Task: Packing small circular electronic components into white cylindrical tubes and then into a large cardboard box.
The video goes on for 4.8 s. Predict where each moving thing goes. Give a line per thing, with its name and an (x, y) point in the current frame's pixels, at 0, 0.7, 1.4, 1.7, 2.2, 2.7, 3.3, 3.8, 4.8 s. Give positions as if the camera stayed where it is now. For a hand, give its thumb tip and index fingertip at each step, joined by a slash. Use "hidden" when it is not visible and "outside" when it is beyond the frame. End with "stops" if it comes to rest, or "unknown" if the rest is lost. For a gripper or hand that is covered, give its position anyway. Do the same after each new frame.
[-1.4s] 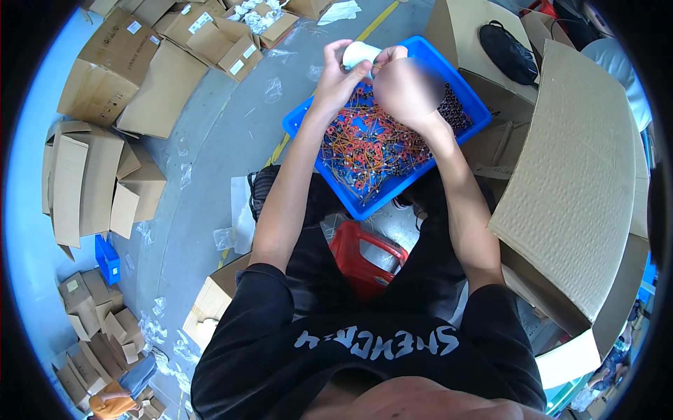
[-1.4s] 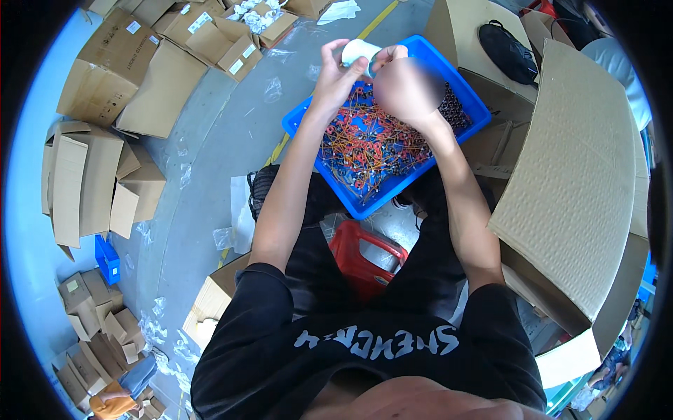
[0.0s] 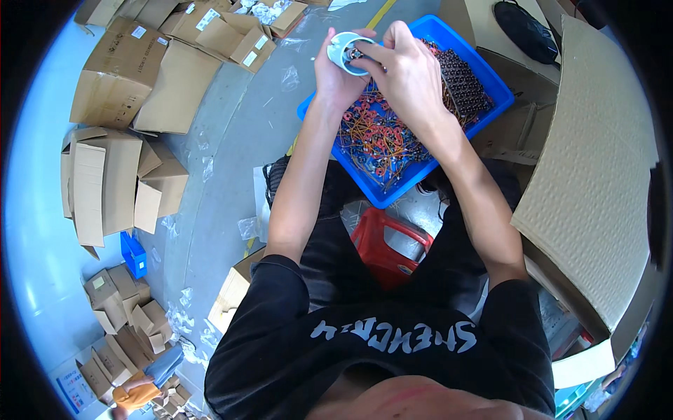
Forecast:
white cylindrical tube: (350, 52) (360, 62) (362, 69) (361, 69) (361, 72) (376, 59) (377, 47) (378, 70) (378, 82)
small round wired component: (354, 52) (364, 62) (366, 69) (368, 69) hidden hidden hidden hidden (380, 79)
left hand: (327, 31)/(369, 31) (347, 39)/(373, 44) (354, 43)/(381, 56) (355, 42)/(378, 58) (351, 38)/(384, 61) (361, 47)/(373, 47) (388, 63)/(371, 31) (364, 45)/(368, 44) (385, 74)/(377, 71)
right hand: (362, 59)/(361, 43) (374, 69)/(377, 64) (382, 81)/(376, 76) (379, 80)/(373, 74) (365, 68)/(375, 44) (371, 64)/(387, 39) (374, 54)/(391, 31) (374, 72)/(383, 51) (416, 59)/(418, 52)

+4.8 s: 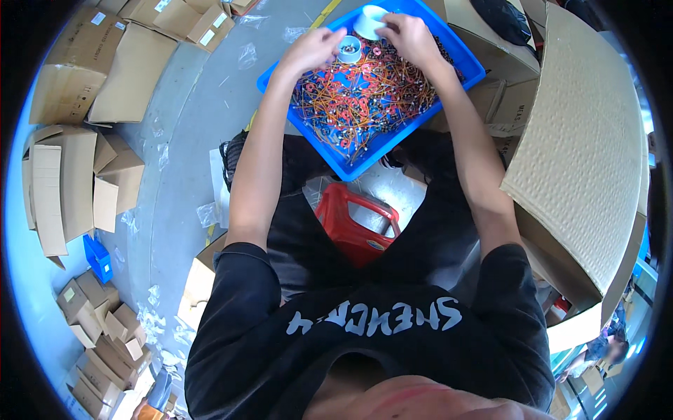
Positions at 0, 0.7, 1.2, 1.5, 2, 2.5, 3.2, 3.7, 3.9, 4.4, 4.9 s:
white cylindrical tube: (371, 22) (302, 11) (284, 9) (304, 7) (301, 10) (302, 10) (304, 17) (314, 21) (316, 23) (306, 23) (310, 27)
small round wired component: hidden hidden outside outside outside (321, 7) (313, 9) (333, 17) hidden hidden hidden
left hand: (350, 44)/(340, 43) (280, 2)/(301, 0) (245, 14)/outside (271, 15)/outside (271, 22)/outside (267, 2)/outside (276, 4)/outside (285, 1)/outside (288, 3)/outside (270, 4)/outside (297, 9)/(324, 7)
right hand: (383, 30)/(385, 24) (364, 67)/(365, 60) (361, 8)/outside outside (322, 1)/outside (315, 18)/(328, 2) (329, 19)/(329, 7) (336, 25)/(340, 14) (339, 28)/(342, 18) (334, 26)/(331, 20) (329, 34)/(326, 21)

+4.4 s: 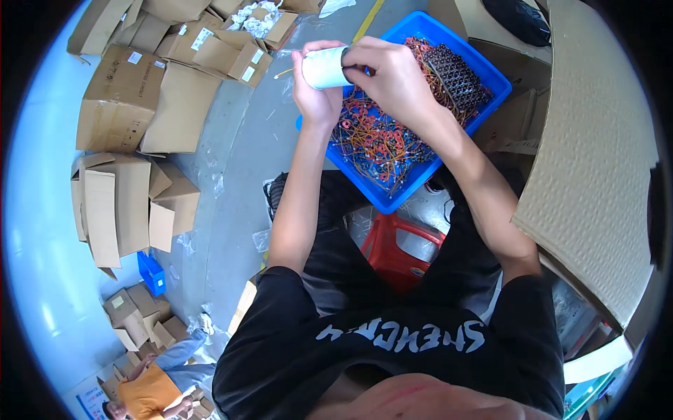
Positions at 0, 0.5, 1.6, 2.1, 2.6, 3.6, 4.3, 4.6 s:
white cylindrical tube: (371, 87) (371, 87) (371, 87) (371, 87) (371, 87) (383, 74) hidden (611, 362)
white cylindrical tube: (326, 68) (332, 69) (435, 149) (437, 324) (445, 280) (380, 97) (583, 403) (610, 349)
left hand: (289, 54)/(328, 43) (317, 53)/(340, 48) (427, 102)/(447, 104) (435, 283)/(424, 282) (434, 283)/(441, 261) (353, 106)/(348, 98) (333, 89)/(335, 89) (324, 104)/(327, 107)
right hand: (350, 70)/(346, 64) (346, 78)/(342, 66) (433, 179)/(450, 137) (426, 342)/(441, 304) (432, 294)/(460, 273) (396, 90)/(391, 81) unknown

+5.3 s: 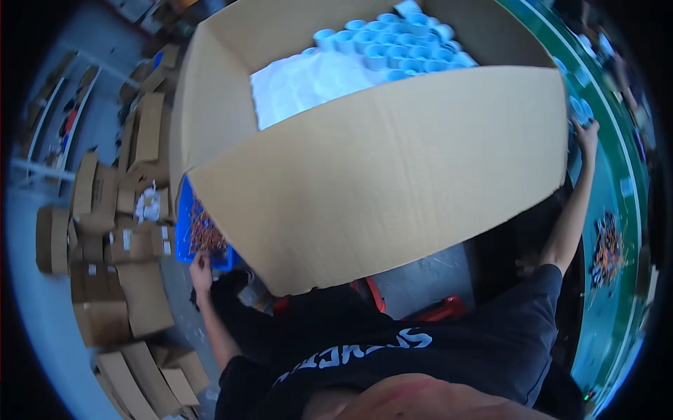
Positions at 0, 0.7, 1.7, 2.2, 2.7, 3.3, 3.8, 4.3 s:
white cylindrical tube: hidden hidden outside (189, 213) (186, 209) (186, 209) (207, 194) (147, 212)
white cylindrical tube: hidden hidden outside (190, 136) (182, 197) (172, 199) (162, 200) (162, 200)
small round wired component: hidden hidden hidden hidden hidden hidden (176, 160) (144, 205)
left hand: (205, 257)/(207, 255) (221, 281)/(208, 285) (215, 279)/(205, 286) (175, 277)/(176, 276) (225, 214)/(221, 211) (168, 203)/(172, 196) (211, 197)/(195, 193) (151, 201)/(138, 211)
right hand: (571, 115)/(588, 119) (351, 25)/(334, 26) outside (198, 189)/(198, 188) (196, 184)/(192, 182) (173, 196)/(175, 202) (177, 163)/(179, 162) (143, 210)/(143, 203)

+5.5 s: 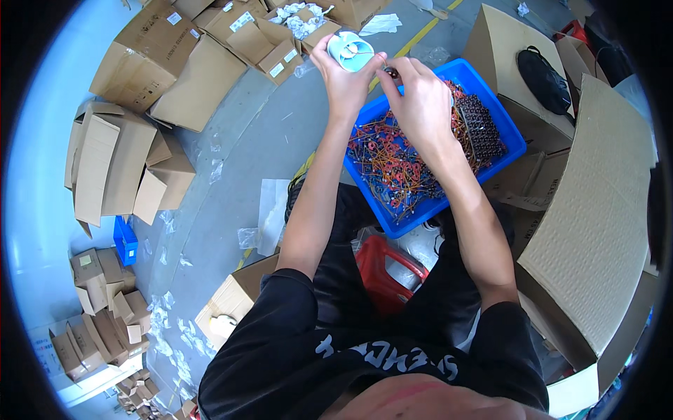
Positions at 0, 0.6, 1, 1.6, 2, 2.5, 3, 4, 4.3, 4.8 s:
white cylindrical tube: (350, 51) (379, 52) (378, 55) (375, 63) (373, 66) (388, 68) (395, 70) (408, 73) (420, 76) (440, 97)
small round wired component: (390, 72) (396, 61) (388, 55) (381, 65) (377, 69) (391, 69) hidden hidden hidden hidden
left hand: (380, 55)/(332, 38) (389, 66)/(375, 38) (359, 50)/(382, 37) (355, 56)/(382, 42) (352, 52)/(381, 36) (369, 55)/(396, 38) (376, 59)/(398, 36) (377, 54)/(406, 36) (391, 49)/(411, 43) (437, 91)/(436, 78)
right hand: (385, 74)/(395, 72) (390, 62)/(401, 55) (389, 64)/(396, 56) (382, 72)/(392, 65) (380, 77)/(390, 69) (390, 80)/(404, 76) (400, 81)/(410, 81) (403, 71)/(407, 53) (417, 77)/(424, 52) (431, 94)/(445, 82)

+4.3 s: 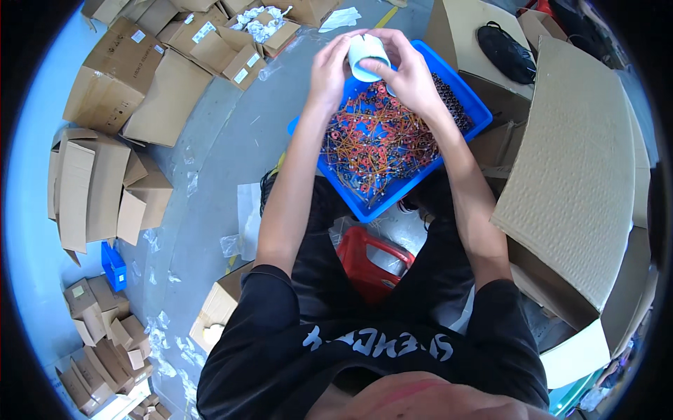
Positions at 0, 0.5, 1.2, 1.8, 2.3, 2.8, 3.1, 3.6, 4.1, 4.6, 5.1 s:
white cylindrical tube: (368, 58) (395, 77) (369, 102) (369, 102) (369, 102) (369, 102) (369, 102) (369, 102) (369, 102) hidden hidden
white cylindrical tube: (390, 89) (390, 89) (390, 89) (382, 63) (312, 59) (330, 60) (339, 56) (343, 65) (342, 72) (335, 72) (343, 76)
small round wired component: hidden hidden hidden (444, 31) (366, 60) (370, 56) (378, 48) (372, 55) (350, 73) (340, 75) hidden
left hand: (339, 37)/(359, 28) (391, 72)/(388, 59) (366, 82)/(356, 72) (397, 78)/(377, 48) (346, 63)/(309, 42) (359, 70)/(324, 38) (339, 65)/(341, 34) (324, 55)/(358, 44) (312, 61)/(342, 47) (304, 60)/(341, 42) (313, 60)/(348, 52)
right hand: (366, 59)/(371, 35) (387, 76)/(401, 64) (411, 103)/(410, 96) (446, 34)/(440, 27) (363, 70)/(362, 48) (369, 68)/(374, 45) (378, 62)/(389, 38) (370, 66)/(378, 45) (353, 77)/(359, 68) (344, 82)/(350, 73) (358, 86)/(361, 80)

